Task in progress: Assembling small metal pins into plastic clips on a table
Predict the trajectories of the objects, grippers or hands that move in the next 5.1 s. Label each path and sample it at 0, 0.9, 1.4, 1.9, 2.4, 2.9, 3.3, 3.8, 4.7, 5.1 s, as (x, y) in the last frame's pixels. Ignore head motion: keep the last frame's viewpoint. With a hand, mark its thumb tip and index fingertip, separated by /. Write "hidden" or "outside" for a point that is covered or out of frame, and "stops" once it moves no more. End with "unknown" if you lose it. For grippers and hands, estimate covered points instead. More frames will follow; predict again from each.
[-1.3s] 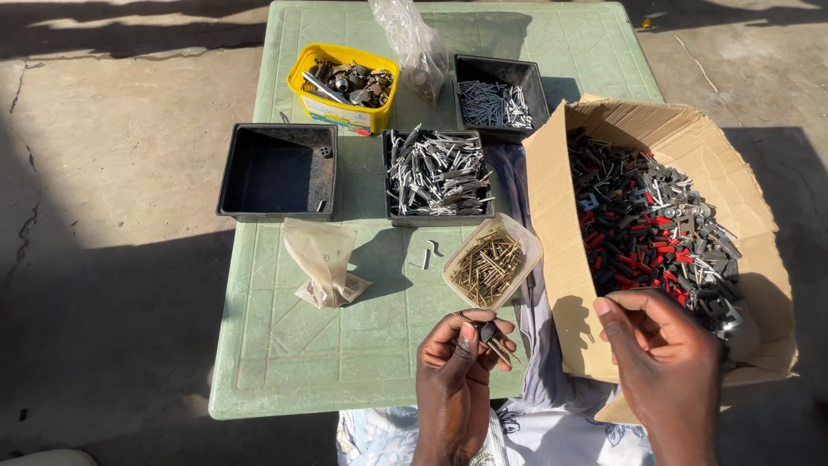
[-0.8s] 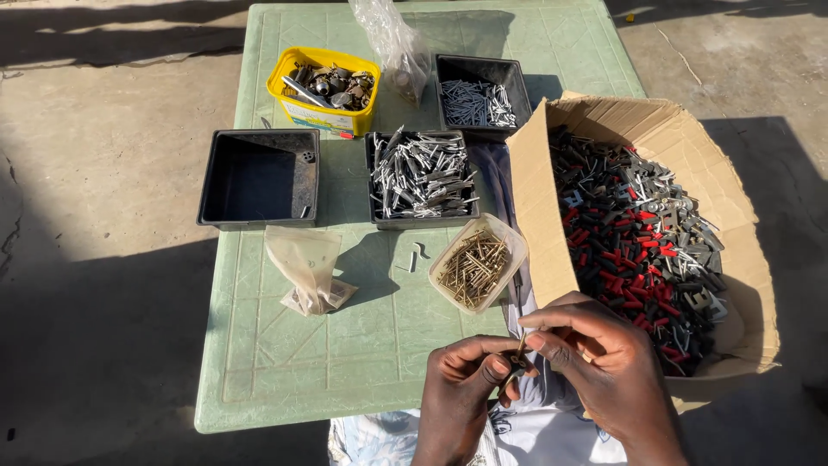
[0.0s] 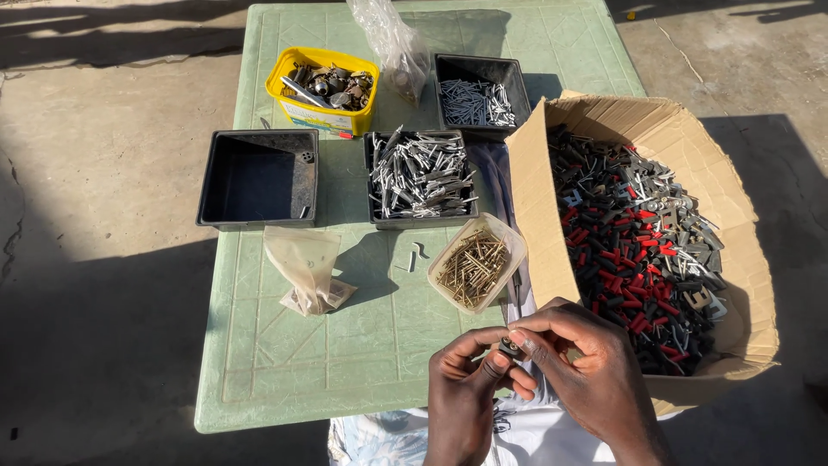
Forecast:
round black plastic clip: (508, 347) (463, 331) (432, 313) (463, 322) (465, 327) (478, 341) (459, 337) (437, 332) (284, 191) (284, 191)
brass screw: hidden (474, 346) (487, 292) hidden hidden hidden hidden hidden hidden hidden
brass screw: hidden hidden (439, 337) (461, 318) (457, 331) (461, 343) (491, 342) (509, 280) hidden hidden
left hand: (507, 351)/(518, 337) (453, 339)/(467, 324) (424, 323)/(427, 302) (452, 339)/(459, 314) (464, 345)/(456, 322) (465, 352)/(470, 336) (479, 352)/(481, 338) (441, 343)/(443, 324) (409, 302)/(415, 291) (392, 358)/(394, 349)
right hand: (521, 333)/(516, 340) (478, 363)/(487, 370) (485, 307)/(490, 290) (467, 359)/(461, 361) (483, 356)/(464, 353) (474, 358)/(486, 378) (489, 352)/(480, 334) (514, 293)/(502, 274) (687, 241)/(682, 230) (656, 223)/(653, 193)

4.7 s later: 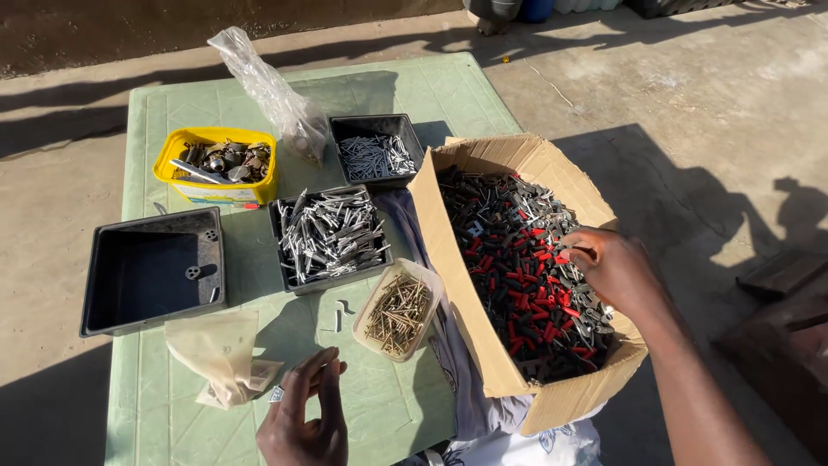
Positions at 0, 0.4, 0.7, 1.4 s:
left hand: (328, 366)/(332, 353) (338, 422)/(339, 412) (344, 430)/(347, 419) (354, 435)/(356, 423)
right hand: (568, 252)/(563, 242) (547, 239)/(538, 214) (547, 236)/(550, 231) (522, 209)/(515, 208)

